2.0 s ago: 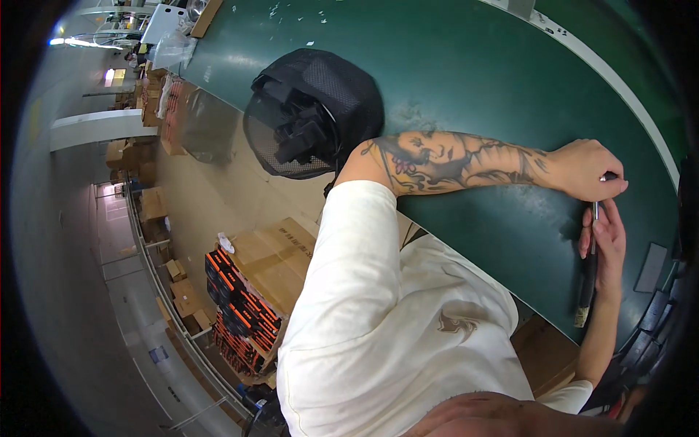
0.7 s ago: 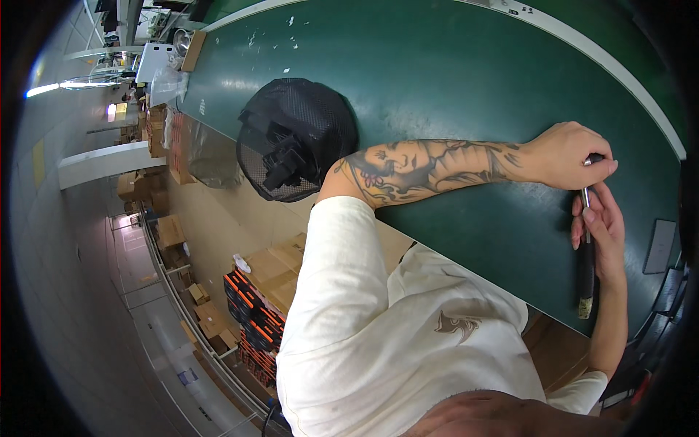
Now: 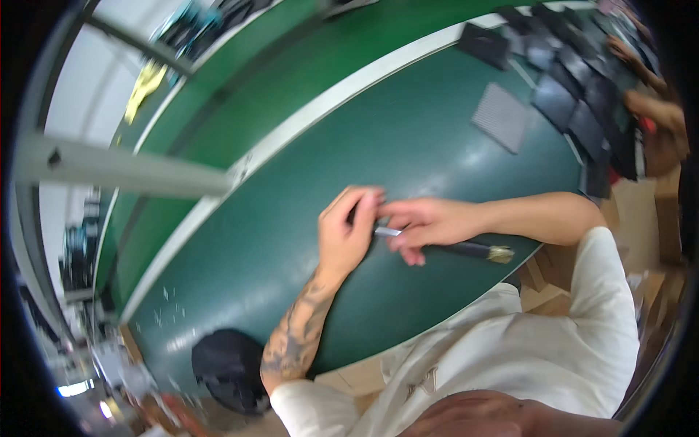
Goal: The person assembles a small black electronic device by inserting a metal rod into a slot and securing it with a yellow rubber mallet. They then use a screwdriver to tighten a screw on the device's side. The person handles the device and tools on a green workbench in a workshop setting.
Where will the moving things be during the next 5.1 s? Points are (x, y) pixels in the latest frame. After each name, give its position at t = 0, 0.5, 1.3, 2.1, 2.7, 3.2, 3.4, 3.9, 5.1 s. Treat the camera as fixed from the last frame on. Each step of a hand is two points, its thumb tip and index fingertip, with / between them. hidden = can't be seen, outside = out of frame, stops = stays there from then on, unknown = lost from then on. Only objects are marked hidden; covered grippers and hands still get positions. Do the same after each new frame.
left hand: (369, 195)/(378, 195) (362, 199)/(370, 199) (359, 196)/(368, 196) (354, 196)/(365, 198) (355, 197)/(366, 200) (355, 198)/(365, 199) (353, 199)/(363, 200) (355, 198)/(365, 200) (368, 197)/(376, 197)
right hand: (398, 244)/(366, 216) (392, 246)/(360, 217) (387, 246)/(356, 217) (385, 247)/(354, 220) (385, 248)/(354, 221) (386, 247)/(355, 223) (385, 248)/(354, 223) (385, 248)/(353, 220) (395, 246)/(363, 219)

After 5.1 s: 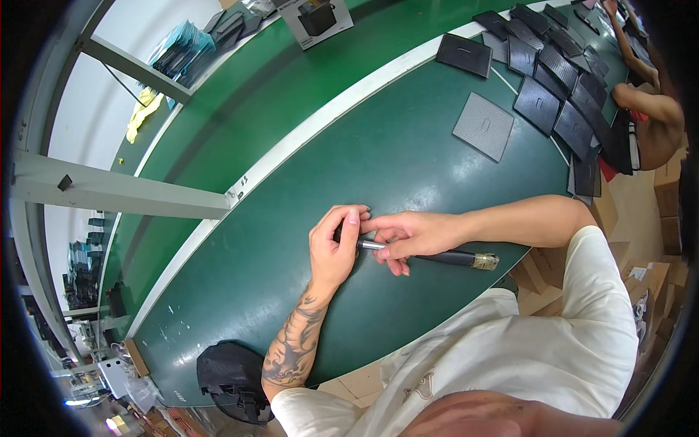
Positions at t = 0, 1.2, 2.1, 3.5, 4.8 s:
yellow-headed mallet with black handle: (421, 253) (418, 245) stops
left hand: (354, 212)/(362, 212) (371, 207)/(372, 203) stops
right hand: (382, 257)/(352, 233) (395, 238)/(372, 218) (394, 227)/(378, 205) (393, 229)/(377, 210) (394, 232)/(374, 212)

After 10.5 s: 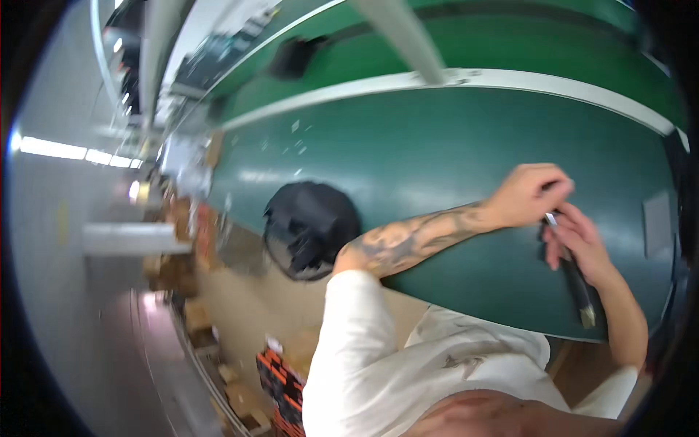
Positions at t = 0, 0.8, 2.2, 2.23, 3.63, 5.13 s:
yellow-headed mallet with black handle: (566, 253) (568, 252) (568, 253) (568, 254) (561, 259) (576, 243)
left hand: (561, 187)/(561, 188) (565, 189)/(566, 188) (566, 189)/(566, 190) (566, 189)/(566, 190) (552, 183)/(554, 187) (534, 151)/(563, 156)
right hand: (548, 225)/(536, 199) (559, 234)/(548, 197) (558, 233)/(549, 198) (559, 233)/(550, 198) (546, 235)/(534, 197) (577, 218)/(551, 198)

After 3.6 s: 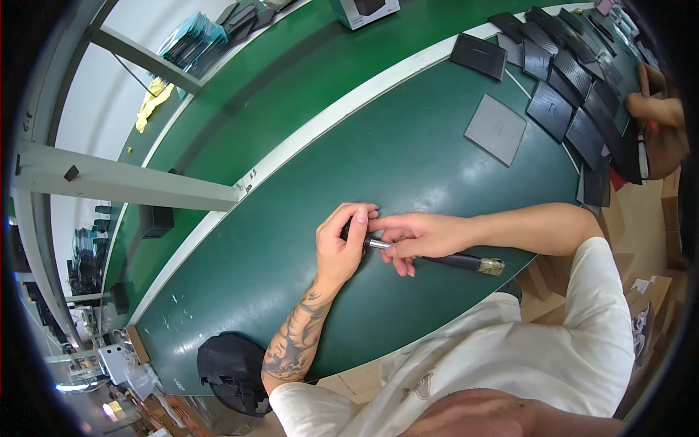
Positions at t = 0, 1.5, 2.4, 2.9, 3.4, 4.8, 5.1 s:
yellow-headed mallet with black handle: (424, 255) (417, 238) (420, 231) (419, 230) (411, 266) (407, 266) (405, 270)
black box device with solar panel: (156, 216) (156, 216) (156, 216) (156, 216) (156, 216) (215, 141) (223, 118)
left hand: (362, 210)/(370, 209) (313, 211)/(355, 182) (350, 205)/(353, 180) (354, 206)/(352, 181) (351, 213)/(369, 201) (386, 207)/(391, 211) (383, 207)/(388, 213)
right hand: (389, 253)/(360, 231) (398, 222)/(369, 224) (398, 214)/(369, 214) (401, 213)/(372, 217) (402, 261)/(370, 244) (206, 162)/(191, 133) (196, 133)/(212, 127)

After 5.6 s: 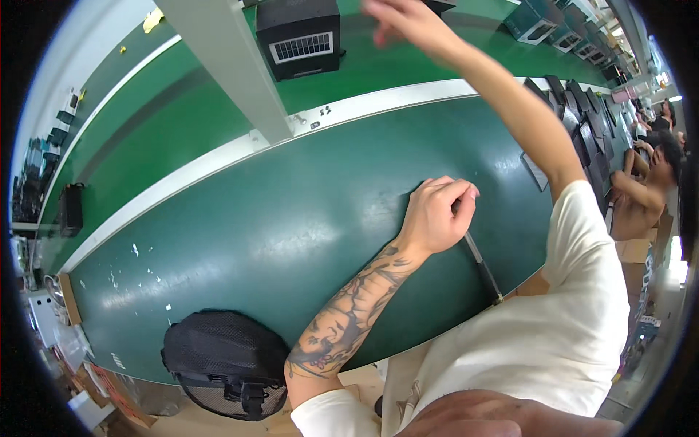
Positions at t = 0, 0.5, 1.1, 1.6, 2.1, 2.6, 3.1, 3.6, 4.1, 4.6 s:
yellow-headed mallet with black handle: (474, 249) (473, 253) (495, 234) (500, 220) (497, 222) (495, 222) (499, 220) (500, 217) (493, 219) (495, 222)
left hand: (470, 192)/(471, 197) (460, 186)/(462, 191) (453, 189)/(461, 178) (444, 181)/(444, 162) (442, 179)/(444, 163) (442, 181)/(445, 165) (448, 180)/(451, 165) (462, 175)/(463, 173) (460, 172)/(461, 172) (457, 171)/(460, 174)
right hand: (368, 15)/(361, 12) (467, 222)/(465, 178) (476, 232)/(454, 184) (492, 210)/(456, 181) (488, 212)/(452, 185) (487, 210)/(450, 187) (490, 209)/(453, 186) (493, 200)/(459, 175) (481, 209)/(463, 170) (479, 215)/(460, 178)

